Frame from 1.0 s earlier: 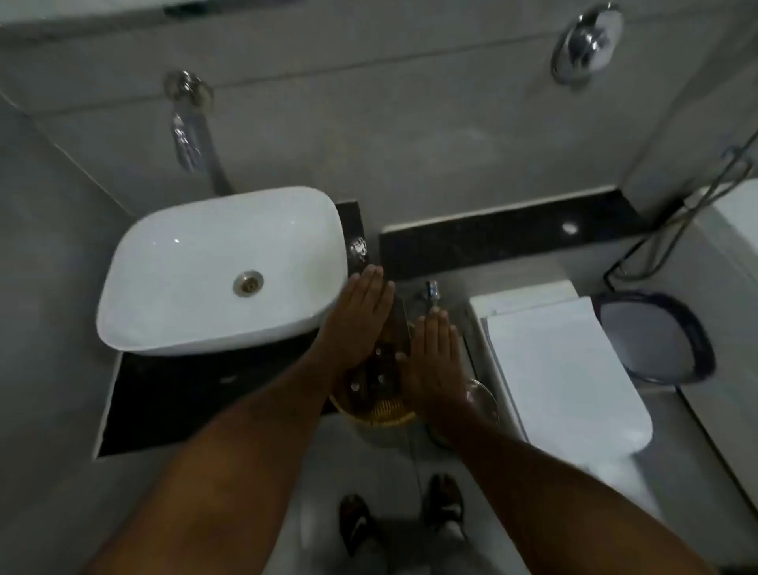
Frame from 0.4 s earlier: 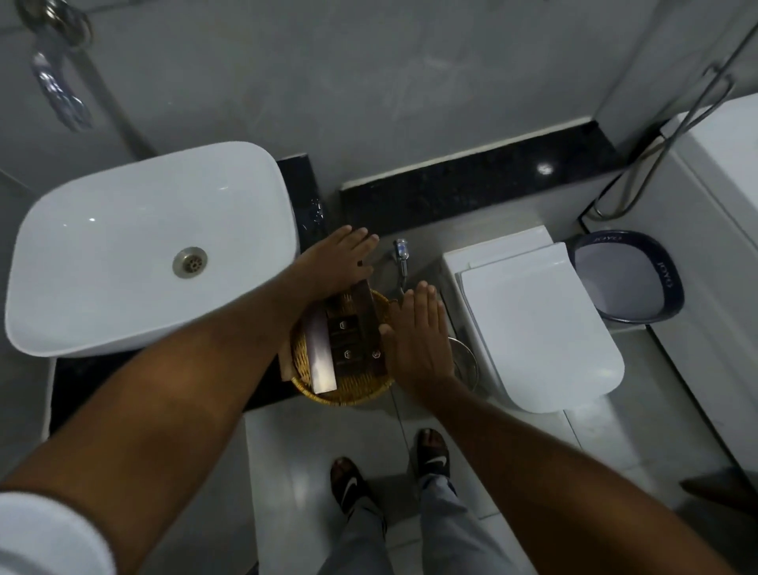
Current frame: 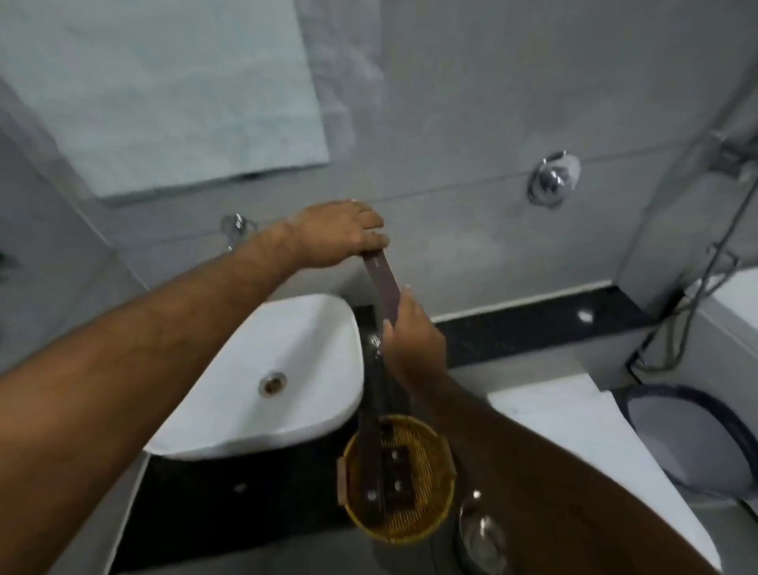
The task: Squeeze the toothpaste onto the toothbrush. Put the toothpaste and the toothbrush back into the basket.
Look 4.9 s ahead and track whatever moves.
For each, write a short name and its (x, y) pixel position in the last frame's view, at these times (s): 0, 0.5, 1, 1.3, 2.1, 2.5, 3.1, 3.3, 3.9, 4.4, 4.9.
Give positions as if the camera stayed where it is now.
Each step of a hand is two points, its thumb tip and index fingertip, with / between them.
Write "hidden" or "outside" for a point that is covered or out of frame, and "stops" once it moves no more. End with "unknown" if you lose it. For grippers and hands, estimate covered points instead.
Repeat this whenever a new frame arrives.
long brown cardboard box: (384, 287) (310, 198) (284, 189) (233, 157) (276, 161) (488, 248) (548, 503) (530, 529) (503, 530) (483, 532) (483, 532)
white toothbrush: hidden hidden hidden hidden hidden (420, 294) (479, 471) (476, 490) (512, 451) (446, 429) (396, 463)
small red and blue toothpaste tube: hidden hidden hidden hidden (288, 262) (423, 347) (498, 499) (492, 513) (522, 472) (421, 443) (365, 463)
left hand: (364, 241)/(382, 238) (271, 154)/(298, 164) (224, 153)/(254, 154) (229, 206)/(255, 203) (304, 259)/(303, 285) (430, 327)/(444, 355) (502, 484)/(519, 505) (495, 501)/(511, 521) (534, 467)/(545, 494) (432, 455)/(412, 470) (379, 474)/(367, 468)
right hand: (384, 323)/(405, 287) (342, 253)/(354, 214) (349, 229)/(337, 195) (276, 122)/(253, 111) (312, 119)/(275, 119) (529, 282)/(525, 254) (552, 533)/(552, 534) (531, 542)/(533, 546) (558, 496)/(553, 497) (471, 415)/(451, 380) (419, 468)/(411, 459)

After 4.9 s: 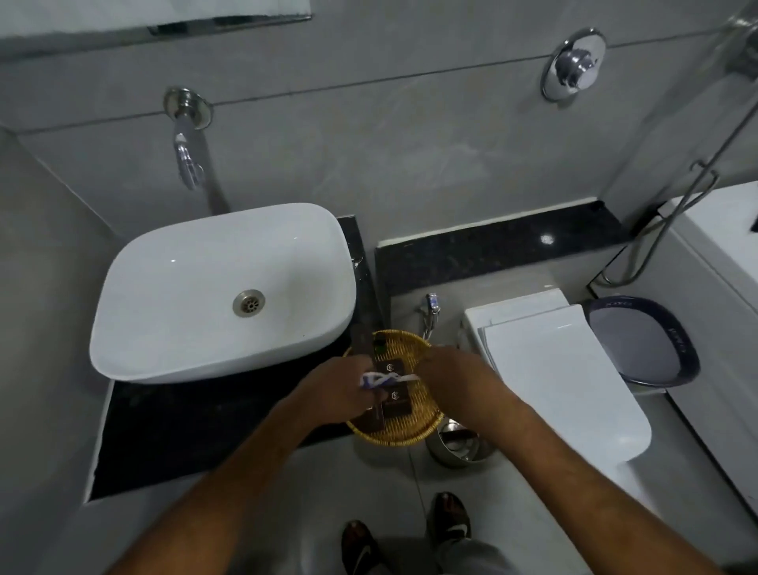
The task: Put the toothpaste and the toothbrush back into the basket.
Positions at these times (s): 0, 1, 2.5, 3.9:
white toothbrush: (400, 379) (406, 357) (409, 365) (407, 365)
small red and blue toothpaste tube: (371, 381) (353, 387) (427, 371) (420, 380)
left hand: (387, 390)/(373, 386) (359, 391)/(352, 394) (410, 359)/(401, 346) (357, 401)/(350, 385)
right hand: (426, 383)/(417, 375) (409, 374)/(411, 376) (442, 378)/(436, 377) (427, 396)/(429, 397)

